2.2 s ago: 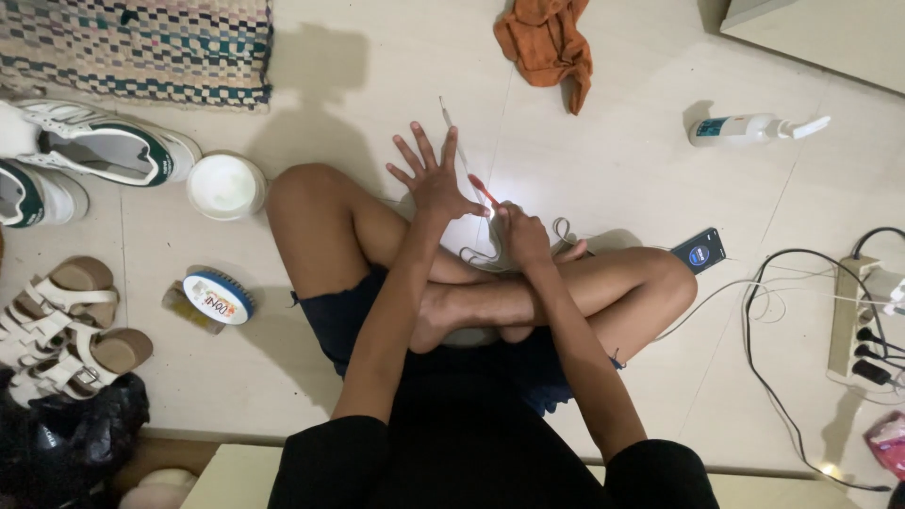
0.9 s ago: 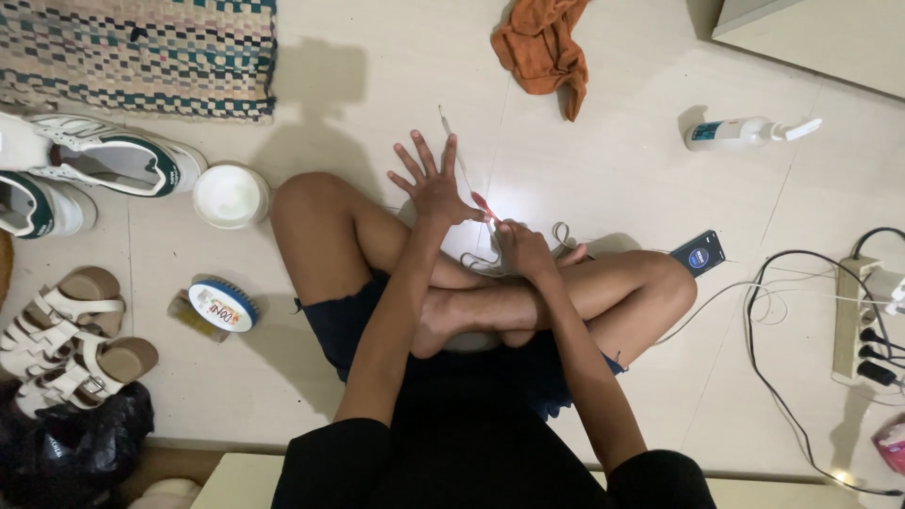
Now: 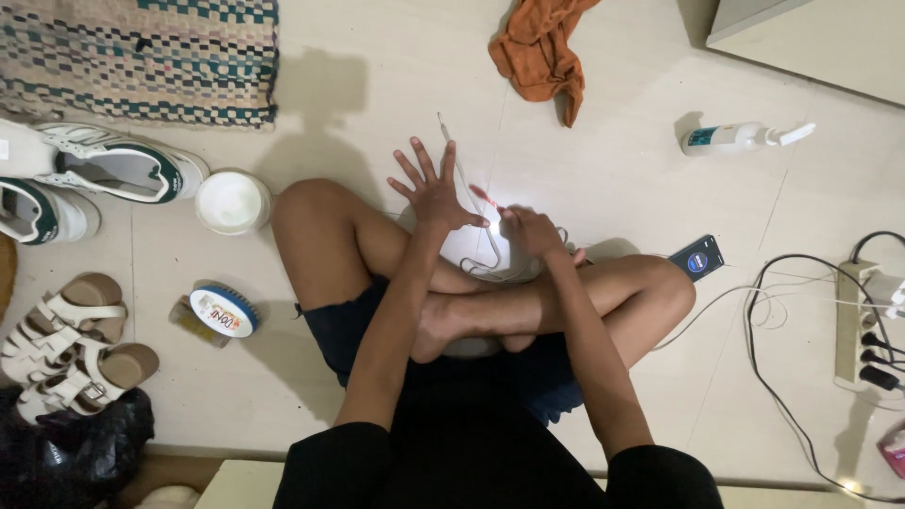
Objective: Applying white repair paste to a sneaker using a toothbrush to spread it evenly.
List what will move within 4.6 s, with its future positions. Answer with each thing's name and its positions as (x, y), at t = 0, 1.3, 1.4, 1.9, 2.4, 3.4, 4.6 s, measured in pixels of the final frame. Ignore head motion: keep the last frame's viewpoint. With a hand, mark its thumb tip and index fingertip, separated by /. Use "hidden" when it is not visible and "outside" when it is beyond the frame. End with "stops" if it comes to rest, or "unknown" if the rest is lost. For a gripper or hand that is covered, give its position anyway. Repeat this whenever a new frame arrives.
red toothbrush: (492, 202) (488, 201) (488, 195) (491, 183) (490, 187) (494, 201) (488, 184)
right hand: (505, 208)/(504, 210) (497, 204)/(502, 207) (497, 199)/(502, 200) (504, 191)/(514, 194) (502, 192)/(517, 195) (507, 203)/(524, 206) (500, 186)/(521, 194)

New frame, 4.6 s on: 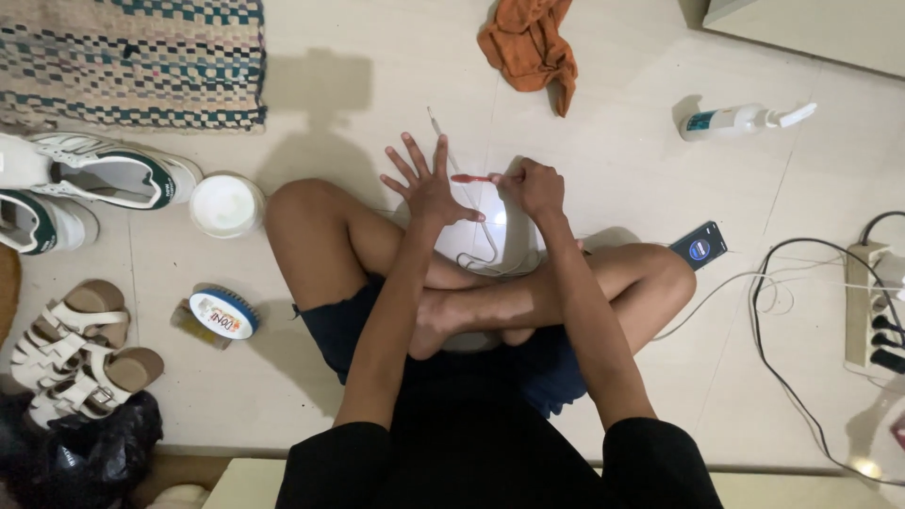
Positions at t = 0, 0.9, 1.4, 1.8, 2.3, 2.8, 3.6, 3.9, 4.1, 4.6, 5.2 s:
red toothbrush: (482, 178) (486, 171) (492, 186) (482, 171) (482, 178) (492, 201) (491, 201) (494, 206) (493, 208) (490, 195) (485, 175)
right hand: (494, 179)/(516, 186) (503, 176)/(518, 183) (507, 188)/(524, 193) (499, 175)/(517, 180) (495, 181)/(514, 189) (503, 205)/(519, 212) (508, 206)/(518, 209) (515, 212)/(525, 210) (515, 214)/(525, 213) (508, 200)/(520, 199) (500, 182)/(513, 187)

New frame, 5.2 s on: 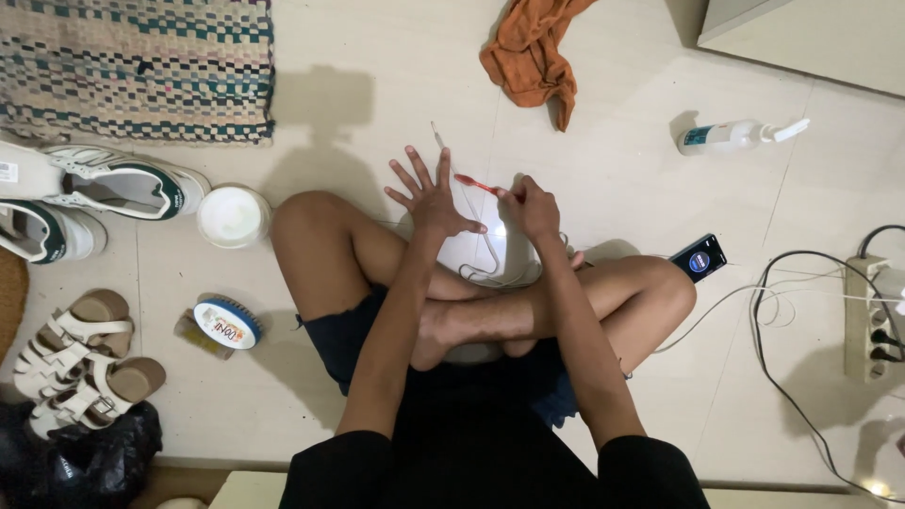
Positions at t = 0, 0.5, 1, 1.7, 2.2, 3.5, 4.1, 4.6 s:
red toothbrush: (486, 188) (495, 214) (480, 185) (491, 200) (497, 219) (489, 190) (497, 216) (489, 199)
right hand: (501, 195)/(513, 199) (513, 216)/(527, 219) (496, 194)/(506, 198) (510, 208)/(521, 210) (515, 225)/(526, 226) (509, 197)/(520, 199) (515, 220)/(529, 224) (506, 201)/(520, 211)

